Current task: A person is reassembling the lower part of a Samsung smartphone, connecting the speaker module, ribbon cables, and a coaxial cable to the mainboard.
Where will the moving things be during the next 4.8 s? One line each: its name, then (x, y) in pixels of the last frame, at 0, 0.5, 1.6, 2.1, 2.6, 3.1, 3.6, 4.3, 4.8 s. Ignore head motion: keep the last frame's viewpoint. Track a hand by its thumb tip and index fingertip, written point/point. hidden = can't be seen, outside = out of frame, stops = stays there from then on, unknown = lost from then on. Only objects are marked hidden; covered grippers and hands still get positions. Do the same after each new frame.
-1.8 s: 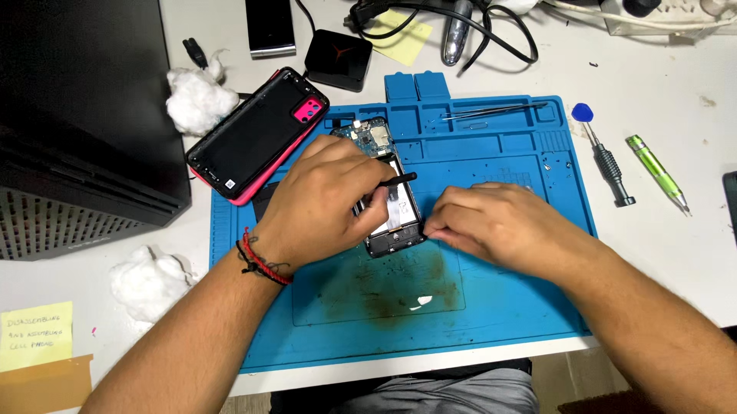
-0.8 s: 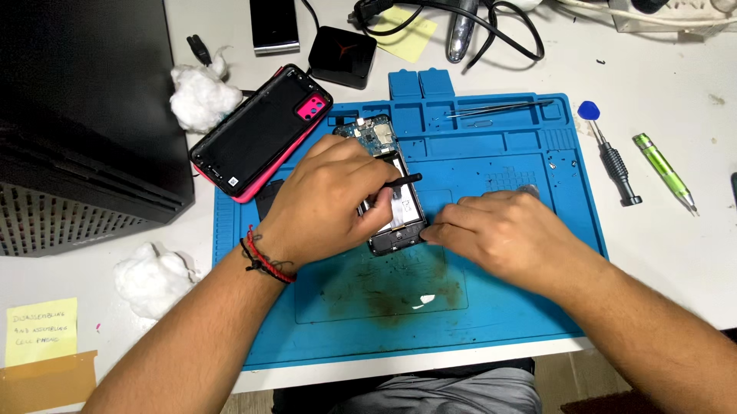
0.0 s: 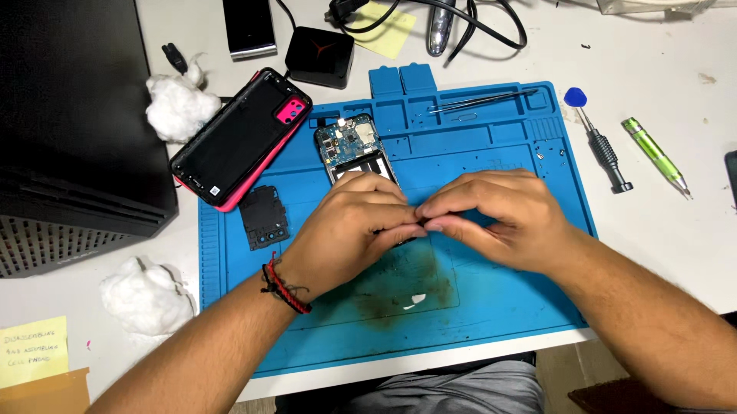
small black screwdriver: (417, 215) (417, 215) (421, 223) (414, 204) (385, 191) stops
left hand: (420, 234)/(422, 229) (421, 235)/(421, 231) (415, 231)/(414, 231) (414, 214)/(422, 215) (382, 200)/(385, 196) (387, 199)/(386, 197) (382, 195)/(387, 196) stops
right hand: (431, 226)/(429, 214) (430, 224)/(430, 210) (414, 240)/(453, 233) (464, 186)/(472, 167) (484, 178)/(490, 175) (484, 173)/(501, 180) (447, 205)/(461, 202) (423, 219)/(425, 226) (423, 219)/(424, 224)

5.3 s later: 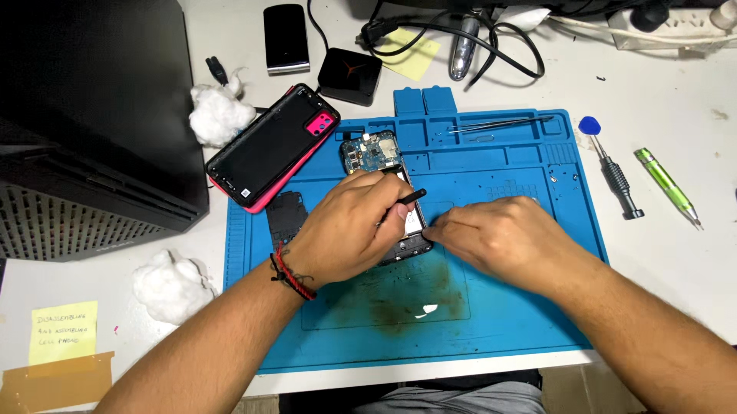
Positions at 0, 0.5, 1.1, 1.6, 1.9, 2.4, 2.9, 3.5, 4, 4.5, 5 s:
small black screwdriver: (402, 201) (405, 201) (404, 203) (405, 203) (409, 205) (441, 210) stops
left hand: (402, 206)/(406, 209) (405, 206)/(408, 205) (403, 205)/(407, 206) (405, 205)/(409, 206) (409, 206)/(420, 204) (433, 223)/(443, 213) (438, 221)/(446, 211) (434, 219)/(446, 211) (431, 223)/(442, 221) (431, 222)/(441, 219) (431, 226)/(436, 226)
right hand: (438, 232)/(442, 240) (437, 235)/(439, 243) (437, 231)/(433, 233) (439, 234)/(438, 239) (440, 227)/(436, 223) (450, 209)/(448, 202) (449, 201)/(451, 187) (447, 201)/(450, 188) (439, 213)/(446, 209) (438, 214)/(442, 212) (432, 218)/(447, 217)

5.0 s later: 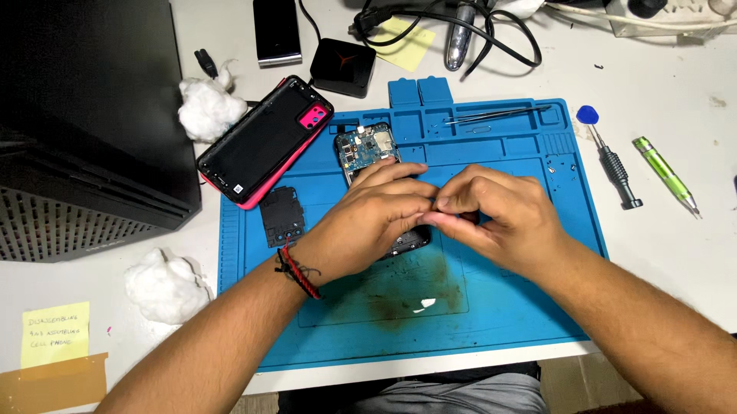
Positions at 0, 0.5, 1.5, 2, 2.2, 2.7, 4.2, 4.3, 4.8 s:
opened Samsung smartphone: (383, 190) (385, 190) (388, 231) (393, 230) (395, 231) (385, 224) stops
small black screwdriver: (438, 204) (496, 159) (481, 154) stops
left hand: (427, 219)/(433, 220) (355, 209)/(413, 179) (392, 279)/(384, 206) (397, 276)/(411, 200) (413, 268)/(427, 198) (411, 255)/(417, 191) (415, 247)/(433, 224) stops
right hand: (429, 212)/(443, 210) (519, 129)/(525, 114) (492, 157)/(491, 147) (490, 178)/(488, 178) (489, 181)/(487, 177) (460, 214)/(462, 212) (460, 230)/(456, 230) (456, 230)/(460, 234) (451, 232)/(456, 226)

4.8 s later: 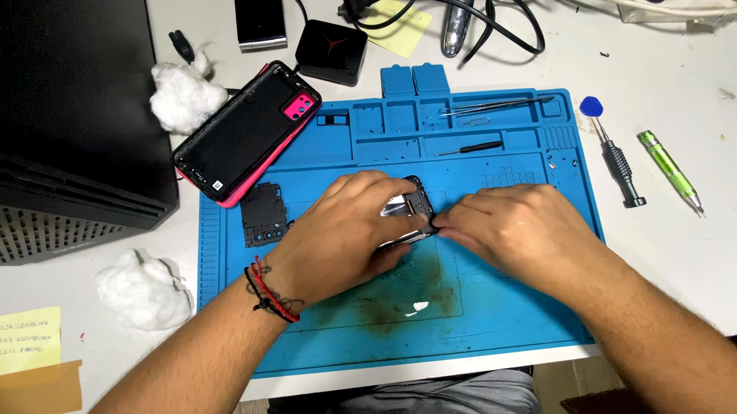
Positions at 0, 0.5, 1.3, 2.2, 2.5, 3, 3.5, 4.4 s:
small black screwdriver: (472, 148) (472, 148) (469, 144) (478, 164) (450, 213) (441, 209) stops
left hand: (407, 249)/(425, 224) (407, 244)/(425, 223) (415, 243)/(430, 226) (410, 217)/(420, 190) (432, 233)/(434, 221) (439, 230)/(434, 227) (439, 231)/(438, 230) (438, 231)/(441, 224)
right hand: (443, 232)/(448, 224) (455, 231)/(457, 234) (484, 156)/(482, 135) (475, 170)/(468, 162) (449, 224)/(443, 202) (447, 225)/(456, 199) (448, 228)/(454, 203) (434, 236)/(457, 217)

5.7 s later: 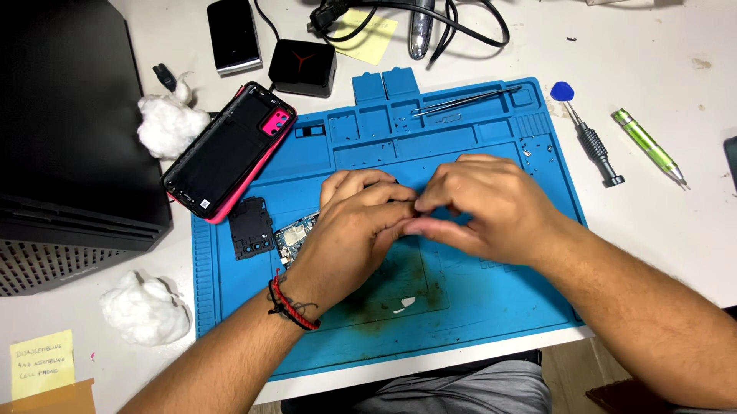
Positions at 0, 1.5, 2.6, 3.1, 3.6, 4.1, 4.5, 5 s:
small black screwdriver: hidden (335, 187) (400, 212) (404, 210) (404, 210) (403, 211) (382, 193) (356, 171)
left hand: (412, 224)/(415, 224) (336, 187)/(349, 197) (400, 229)/(401, 221) (411, 229)/(404, 224) (408, 229)/(409, 227) (406, 230)/(408, 233) (397, 227)/(409, 226) (393, 227)/(405, 227)
right hand: (405, 234)/(426, 208) (407, 229)/(417, 228) (418, 230)/(413, 191) (412, 215)/(409, 199) (411, 217)/(407, 201) (409, 223)/(414, 209) (401, 216)/(409, 217) (393, 215)/(403, 216)

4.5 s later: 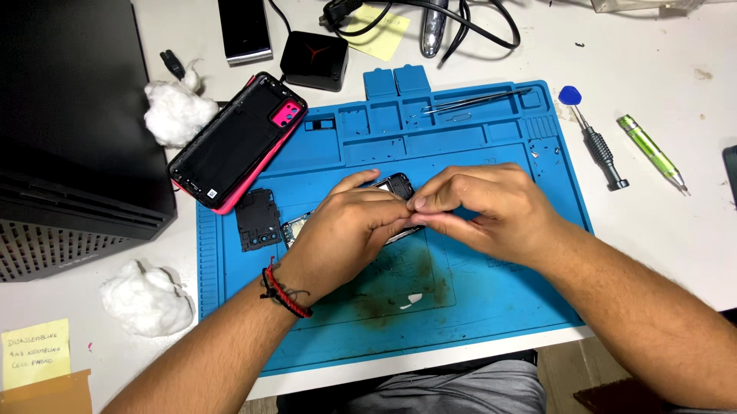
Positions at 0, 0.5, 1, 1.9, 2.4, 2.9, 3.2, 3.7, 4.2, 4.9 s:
small black screwdriver: (396, 188) (370, 164) (345, 140) (332, 134) (334, 139) (337, 141) (339, 142) (343, 146) (351, 148) (353, 150)
left hand: (407, 223)/(419, 222) (403, 222)/(415, 223) (346, 158)/(342, 152) (330, 151)/(333, 152) (333, 153)/(336, 154) (335, 153)/(340, 156) (336, 154)/(343, 155) (341, 157)/(346, 159) (347, 161)/(346, 167) (349, 162)/(348, 168)
right hand: (415, 211)/(423, 213) (407, 210)/(418, 211) (476, 119)/(474, 106) (398, 148)/(395, 152) (453, 94)/(452, 84) (429, 105)/(426, 104) (414, 114)/(418, 110) (420, 115)/(425, 108) (422, 194)/(426, 197) (416, 199)/(427, 204)

